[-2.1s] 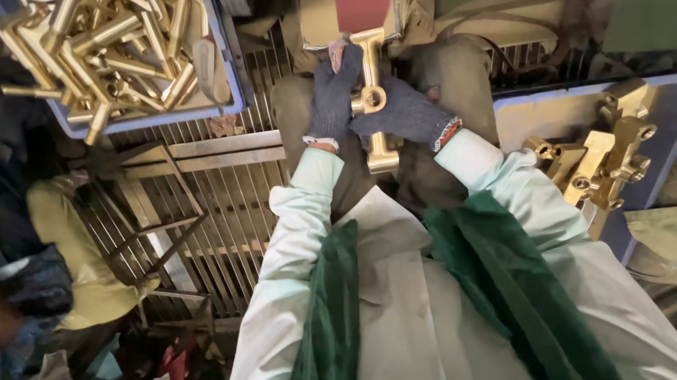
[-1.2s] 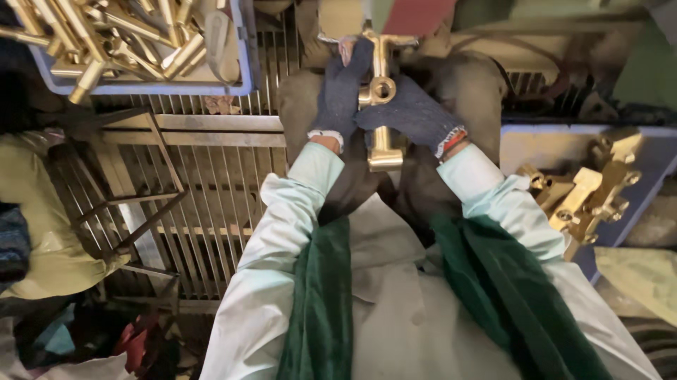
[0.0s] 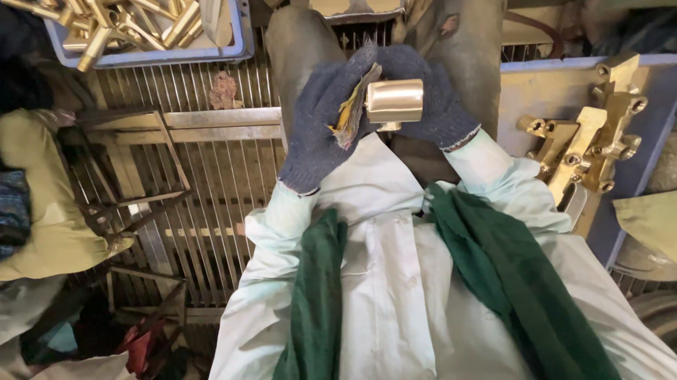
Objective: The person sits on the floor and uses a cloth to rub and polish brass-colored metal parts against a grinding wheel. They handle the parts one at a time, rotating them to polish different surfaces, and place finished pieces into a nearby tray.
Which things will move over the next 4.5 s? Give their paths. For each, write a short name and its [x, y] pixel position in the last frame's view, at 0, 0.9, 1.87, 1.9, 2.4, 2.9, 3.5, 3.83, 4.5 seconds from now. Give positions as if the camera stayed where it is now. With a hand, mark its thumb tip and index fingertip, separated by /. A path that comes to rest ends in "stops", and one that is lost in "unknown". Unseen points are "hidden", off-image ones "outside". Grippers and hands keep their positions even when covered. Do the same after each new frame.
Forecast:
brass faucet body: [394, 102] [381, 55] [379, 51] [382, 56] [395, 107] [449, 81] outside outside [441, 1]
folded multicolored rag: [353, 106] outside [329, 1] [328, 3] [313, 91] [344, 61] [362, 17] [369, 20] [364, 26]
left hand: [377, 112]/[368, 56] [374, 3]/outside outside/[355, 6] outside/[354, 1] [345, 115]/[327, 80] [369, 110]/[366, 65] [375, 15]/[370, 5] [376, 6]/[381, 4] [372, 14]/[371, 11]
right hand: [372, 117]/[376, 61] [355, 89]/[360, 31] [362, 87]/[365, 68] [365, 91]/[369, 68] [426, 131]/[429, 80] [531, 87]/[531, 64] outside outside [497, 22]/outside

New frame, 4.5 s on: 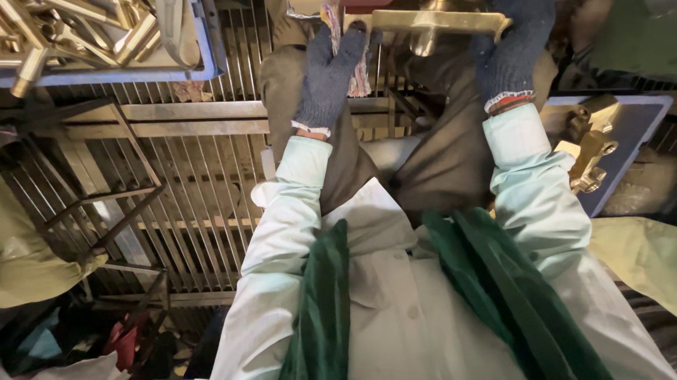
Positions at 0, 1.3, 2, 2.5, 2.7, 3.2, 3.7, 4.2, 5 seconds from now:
brass faucet body: [431, 21] [441, 131] [478, 166] [419, 72] [417, 65] [427, 47] [424, 59] [423, 74] [437, 26]
folded multicolored rag: [347, 46] [321, 110] [342, 143] [331, 78] [330, 90] [339, 76] [336, 86] [336, 82] [343, 39]
left hand: [356, 37]/[354, 28] [351, 170]/[350, 107] [371, 203]/[374, 142] [360, 92]/[357, 97] [353, 90]/[357, 69] [367, 81]/[362, 75] [363, 91]/[361, 84] [366, 90]/[351, 89] [366, 52]/[357, 16]
right hand: [486, 42]/[500, 11] [503, 113]/[528, 97] [571, 165]/[577, 150] [489, 58]/[489, 68] [501, 31]/[490, 46] [511, 20]/[507, 17] [511, 22]/[501, 19] [462, 81]/[476, 68] [526, 12]/[518, 6]

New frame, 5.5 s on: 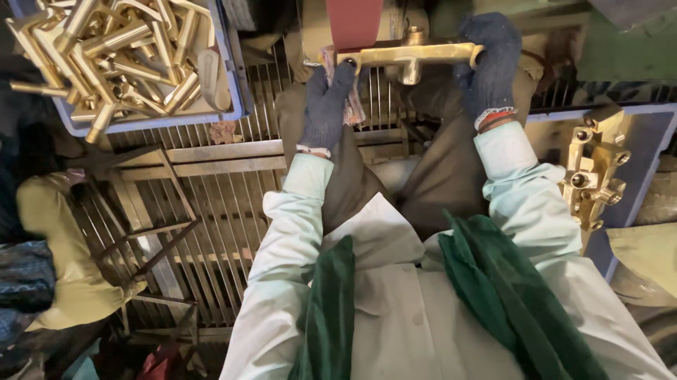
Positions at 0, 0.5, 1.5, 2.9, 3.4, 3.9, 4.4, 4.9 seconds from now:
brass faucet body: [410, 55] [381, 64] [389, 61] [414, 59] [435, 124] [475, 192] [398, 200] [424, 183]
folded multicolored rag: [343, 87] [319, 98] [327, 98] [349, 92] [335, 116] [337, 167] [336, 156] [329, 152]
left hand: [346, 66]/[349, 60] [316, 76]/[320, 71] [321, 74]/[327, 72] [346, 72]/[353, 68] [356, 141]/[351, 115] [367, 221]/[363, 163] [353, 181]/[353, 143] [363, 177]/[361, 133]
right hand: [477, 33]/[472, 28] [444, 47]/[438, 46] [469, 36]/[454, 38] [487, 29]/[475, 32] [516, 127]/[518, 126] [549, 190]/[551, 187] [402, 249]/[400, 230] [460, 204]/[456, 169]

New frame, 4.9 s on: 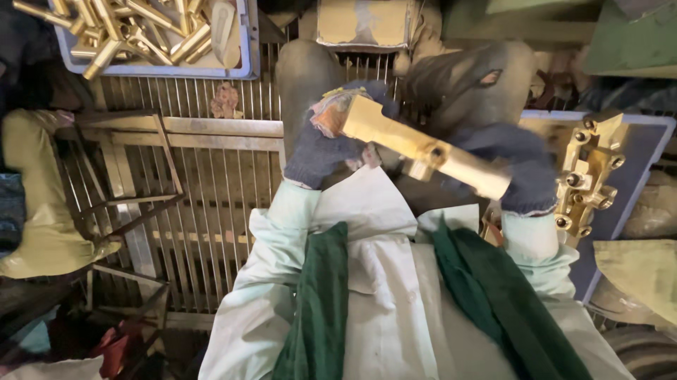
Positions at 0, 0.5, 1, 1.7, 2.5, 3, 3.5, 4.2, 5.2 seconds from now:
brass faucet body: [427, 150] [446, 52] [438, 36] [435, 35] [431, 29] [460, 149] [465, 84] [424, 37] [415, 40]
folded multicolored rag: [334, 112] [366, 61] [370, 67] [368, 68] [365, 66] [334, 123] [356, 75] [349, 71] [345, 74]
left hand: [366, 140]/[368, 99] [382, 67]/[385, 40] [377, 35]/[380, 41] [372, 36]/[369, 44] [368, 36]/[368, 37] [368, 175]/[366, 109] [384, 108]/[382, 51] [356, 42]/[355, 47] [347, 42]/[349, 43]
right hand: [463, 168]/[461, 136] [528, 44]/[515, 35] [499, 30]/[493, 26] [500, 19]/[490, 19] [478, 38]/[485, 18] [551, 139]/[571, 115] [530, 76]/[544, 67] [504, 29]/[495, 27] [491, 29]/[483, 30]

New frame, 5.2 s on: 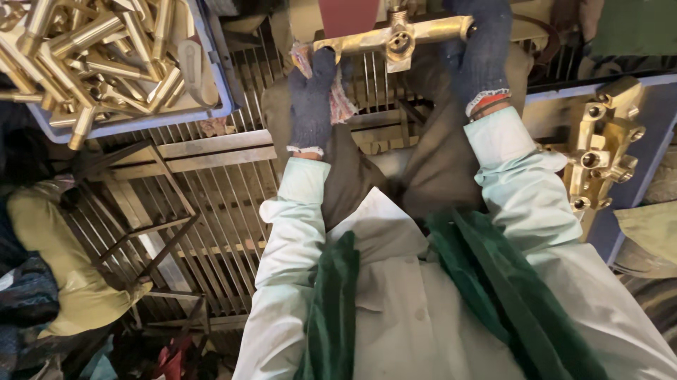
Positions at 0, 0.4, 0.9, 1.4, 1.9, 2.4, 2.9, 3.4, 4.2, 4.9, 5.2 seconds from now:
brass faucet body: [397, 37] [402, 35] [381, 41] [418, 33] [428, 178] [444, 188] [420, 56] [384, 35] [415, 29] [462, 170] [434, 165]
folded multicolored rag: [329, 89] [334, 88] [318, 93] [349, 84] [308, 118] [303, 145] [323, 76] [319, 86] [345, 78] [313, 125] [314, 165]
left hand: [325, 58]/[327, 53] [331, 64]/[327, 61] [308, 62]/[312, 56] [346, 51]/[342, 59] [334, 140]/[327, 106] [345, 172]/[333, 132] [343, 78]/[337, 60] [313, 58]/[316, 48] [342, 41]/[346, 45] [358, 160]/[341, 123] [323, 174]/[326, 158]
right hand: [479, 6]/[470, 9] [478, 18]/[476, 11] [453, 21]/[454, 7] outside [495, 219]/[507, 188] [533, 217]/[544, 187] [506, 24]/[496, 32] outside/[448, 15] outside [535, 213]/[558, 187] [419, 210]/[420, 165]

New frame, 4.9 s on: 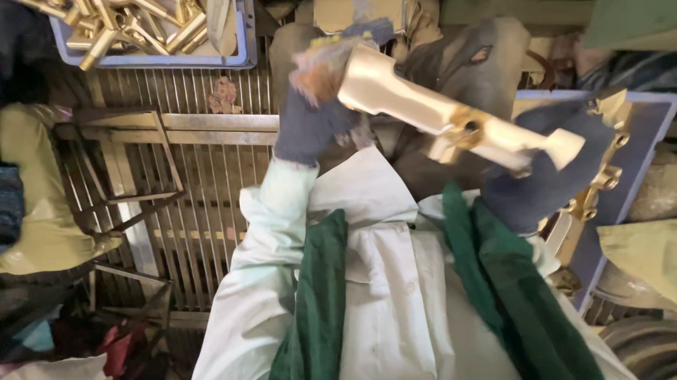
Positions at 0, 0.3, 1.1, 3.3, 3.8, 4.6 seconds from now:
brass faucet body: [459, 122] [432, 133] [399, 64] [424, 73] [359, 33] [350, 15]
folded multicolored rag: [320, 72] [314, 114] [302, 65] [332, 75] [302, 47] [299, 41]
left hand: [358, 116]/[348, 75] [322, 123]/[328, 112] [335, 92]/[324, 57] [331, 75]/[337, 61] [269, 27]/[284, 15] [276, 7]/[284, 3]
right hand: [527, 157]/[552, 134] [411, 177]/[417, 133] [472, 56]/[461, 34] [523, 82]/[539, 32] [437, 37]/[451, 5] [433, 12]/outside

